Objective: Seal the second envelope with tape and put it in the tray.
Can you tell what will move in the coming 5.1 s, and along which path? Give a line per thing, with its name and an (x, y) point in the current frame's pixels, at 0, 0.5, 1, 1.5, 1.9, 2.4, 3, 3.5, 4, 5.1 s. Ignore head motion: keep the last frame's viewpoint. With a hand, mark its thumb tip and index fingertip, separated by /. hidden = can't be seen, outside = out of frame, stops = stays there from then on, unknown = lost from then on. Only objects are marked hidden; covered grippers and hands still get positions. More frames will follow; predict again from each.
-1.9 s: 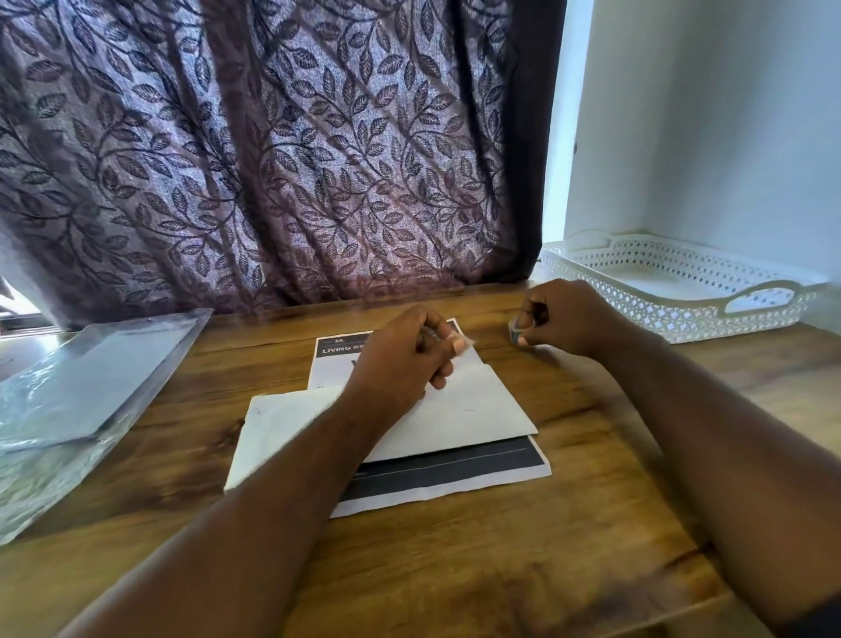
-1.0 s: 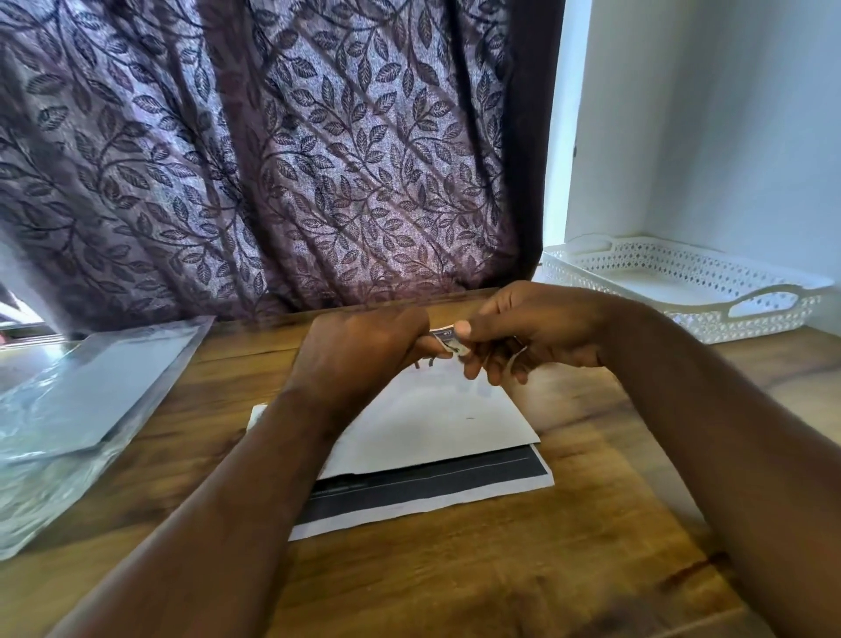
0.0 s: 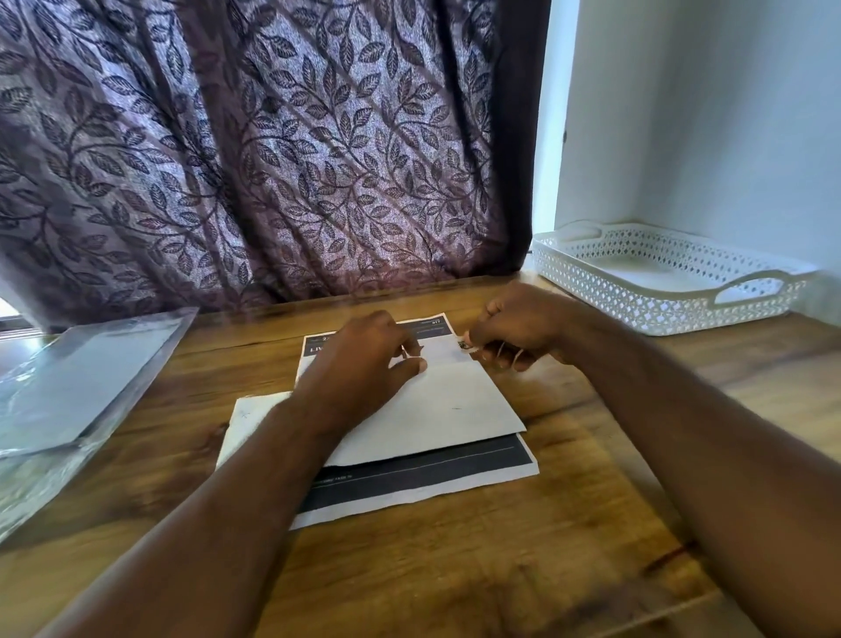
small piece of printed tape: (468, 346) (462, 366) (460, 370) (459, 370) (460, 372) (460, 372) (463, 372) (464, 371) (464, 369) (466, 360)
left hand: (426, 357)/(418, 353) (439, 372)/(438, 356) (437, 368)/(450, 338) (435, 369)/(459, 341) (437, 369)/(462, 348) (427, 364)/(464, 341) (415, 362)/(469, 352) (424, 365)/(466, 346) (447, 381)/(458, 368) (399, 367)/(401, 336)
right hand: (469, 342)/(477, 351) (458, 359)/(481, 365) (452, 364)/(478, 365) (451, 367)/(476, 362) (451, 368)/(477, 366) (462, 364)/(484, 371) (479, 366)/(491, 370) (482, 372)/(487, 372) (467, 358)/(488, 369) (468, 356)/(477, 352)

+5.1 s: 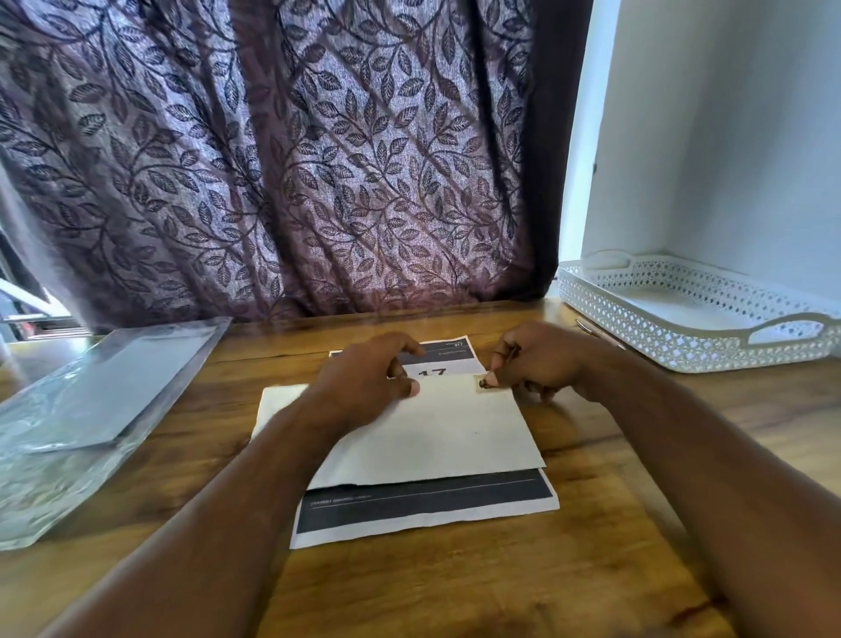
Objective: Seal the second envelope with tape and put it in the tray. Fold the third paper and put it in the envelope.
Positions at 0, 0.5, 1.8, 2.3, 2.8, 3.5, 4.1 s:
small piece of printed tape: (486, 384) (504, 329) (685, 273) hidden hidden hidden hidden
white envelope: (401, 431) (424, 364) (591, 251) (737, 272) (672, 290) (668, 304) (668, 304)
left hand: (419, 387)/(424, 356) (314, 311)/(317, 317) (484, 324)/(493, 325) (668, 353)/(682, 356) (667, 355)/(675, 346) (676, 354)/(678, 335) (502, 340)/(507, 335)
right hand: (489, 381)/(497, 376) (505, 330)/(502, 329) (690, 286)/(689, 280) outside (734, 284)/(753, 278) (733, 278)/(716, 281) (534, 363)/(528, 372)

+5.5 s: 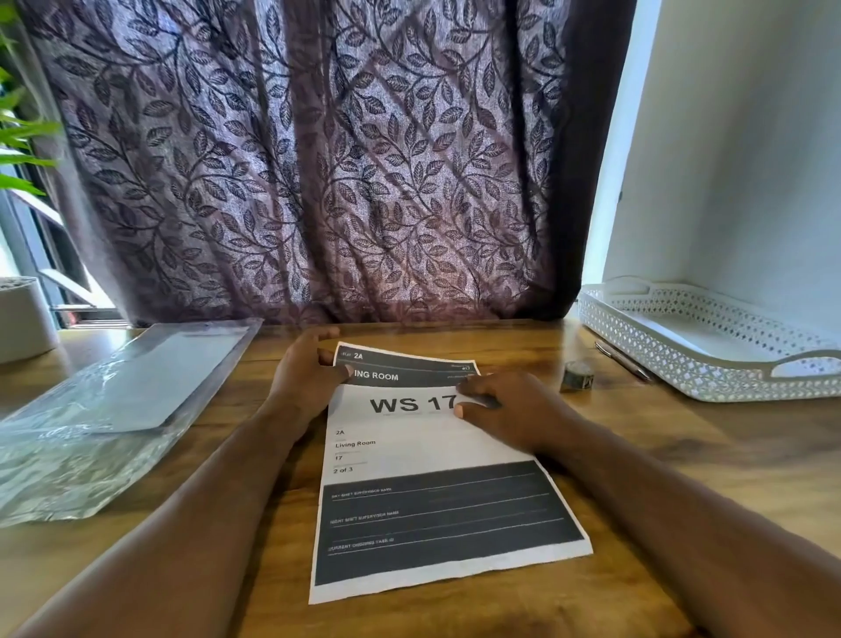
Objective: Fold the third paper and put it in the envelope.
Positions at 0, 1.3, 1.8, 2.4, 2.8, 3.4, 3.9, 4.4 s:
printed WS 17 paper sheet: (427, 447) (438, 438) (430, 448) (439, 461) (424, 447) (396, 443) (407, 440) (425, 427)
left hand: (351, 370)/(339, 333) (356, 366)/(370, 354) (374, 367)/(377, 367) (397, 362)/(396, 365) (375, 354)/(369, 361) (422, 356)/(423, 347) (374, 354)/(371, 361) (351, 343)/(346, 342)
right hand: (456, 405)/(460, 382) (504, 361)/(486, 352) (489, 370)/(482, 365) (438, 364)/(451, 376) (478, 361)/(486, 377) (454, 358)/(454, 358) (467, 358)/(467, 359) (480, 357)/(477, 349)

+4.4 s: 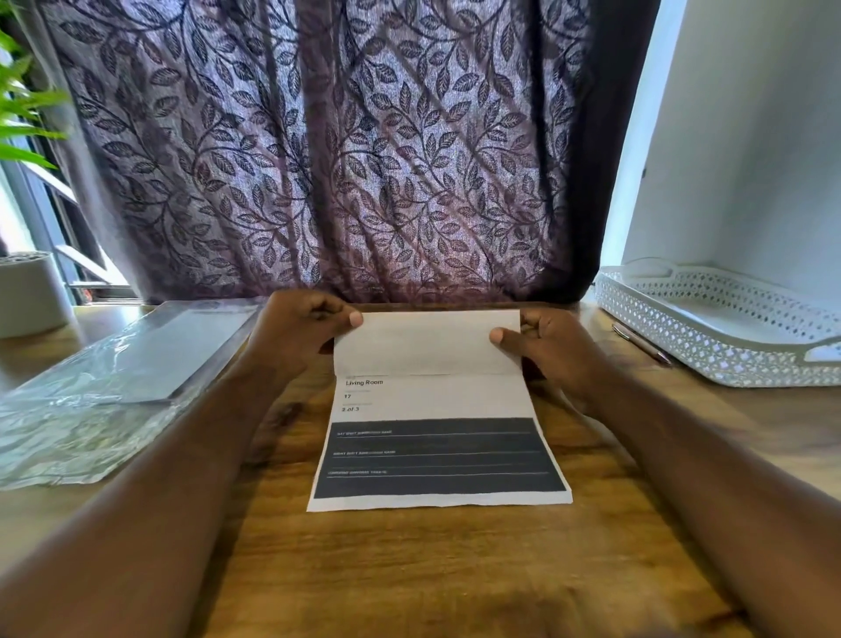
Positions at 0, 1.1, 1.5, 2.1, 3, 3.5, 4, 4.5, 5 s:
printed WS 17 paper sheet: (434, 405) (432, 393) (449, 398) (422, 391) (405, 381) (433, 374) (438, 351) (420, 317) (438, 308)
left hand: (359, 318)/(354, 318) (371, 349)/(376, 337) (402, 337)/(407, 331) (371, 334)/(379, 327) (398, 320)/(393, 325) (358, 323)/(348, 335) (377, 333)/(387, 327) (352, 321)/(371, 310) (384, 318)/(391, 319)
right hand: (492, 335)/(489, 328) (494, 351)/(490, 338) (444, 339)/(446, 347) (501, 344)/(486, 347) (471, 329)/(470, 329) (505, 319)/(504, 321) (508, 316)/(500, 309) (480, 355)/(475, 308) (504, 313)/(496, 307)

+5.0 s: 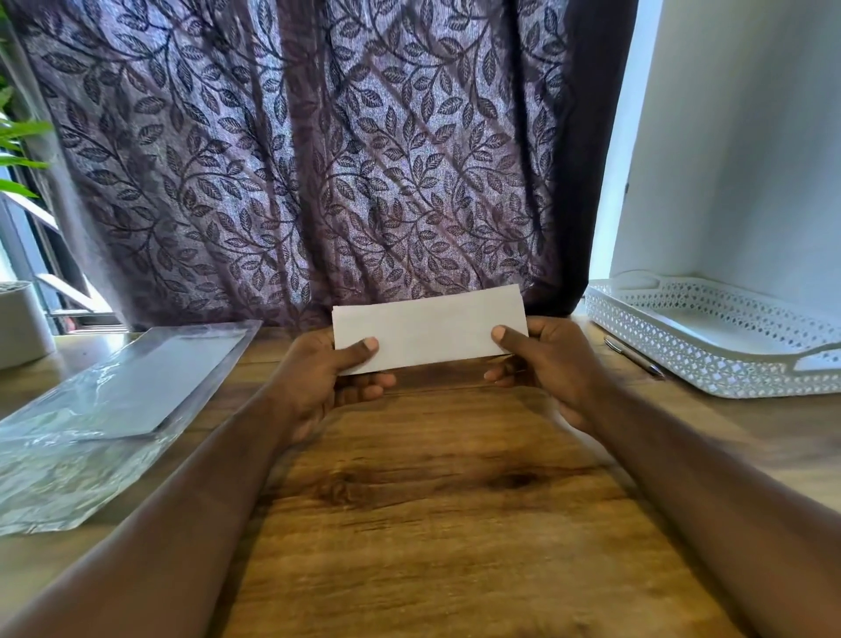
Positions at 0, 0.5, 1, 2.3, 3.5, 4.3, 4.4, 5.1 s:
printed WS 17 paper sheet: (430, 329) (494, 300) (455, 316) (401, 307) (428, 411) (386, 423) stops
clear plastic bag: (116, 420) (116, 420) (116, 420) (116, 420) (116, 420) (102, 422) (90, 425) (119, 398)
left hand: (375, 341)/(382, 341) (437, 348)/(441, 334) (405, 357)/(408, 338) (358, 305)/(362, 299) (362, 382)/(352, 373) (34, 488)/(87, 439) outside outside
right hand: (496, 331)/(488, 326) (441, 345)/(421, 349) (505, 301)/(489, 297) (474, 348)/(461, 336) (493, 397)/(502, 380) (115, 478)/(99, 456) (53, 497)/(18, 480) outside/(26, 473)

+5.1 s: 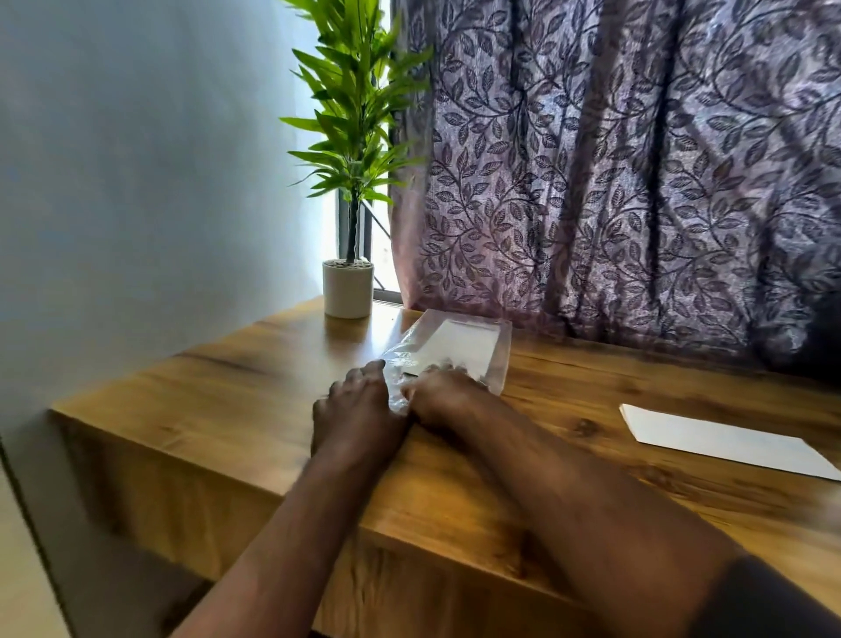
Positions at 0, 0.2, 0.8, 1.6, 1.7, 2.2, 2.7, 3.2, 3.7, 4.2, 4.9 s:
white envelope: (456, 350) (453, 352) (446, 356) (467, 281) (490, 255) (651, 295) (642, 420) (627, 439) (640, 429) (641, 434) (638, 437)
clear plastic bag: (444, 359) (443, 359) (442, 354) (445, 397) (447, 392) (407, 368) stops
left hand: (414, 398)/(381, 356) (410, 397)/(379, 362) (414, 398)/(377, 362) (411, 395)/(374, 366) (412, 396)/(375, 364) (556, 252)/(610, 319) (669, 391)/(684, 370) (668, 390)/(668, 386) (639, 375)/(631, 390) (691, 383)/(669, 391) (723, 377)/(705, 381)
right hand: (407, 397)/(406, 394) (420, 388)/(422, 380) (424, 397)/(420, 386) (545, 171)/(530, 161) (595, 147)/(584, 131) (748, 246)/(732, 226) (772, 386)/(742, 366) (795, 405)/(780, 394) (811, 424)/(788, 384) (790, 420)/(781, 384) (796, 390)/(787, 392)

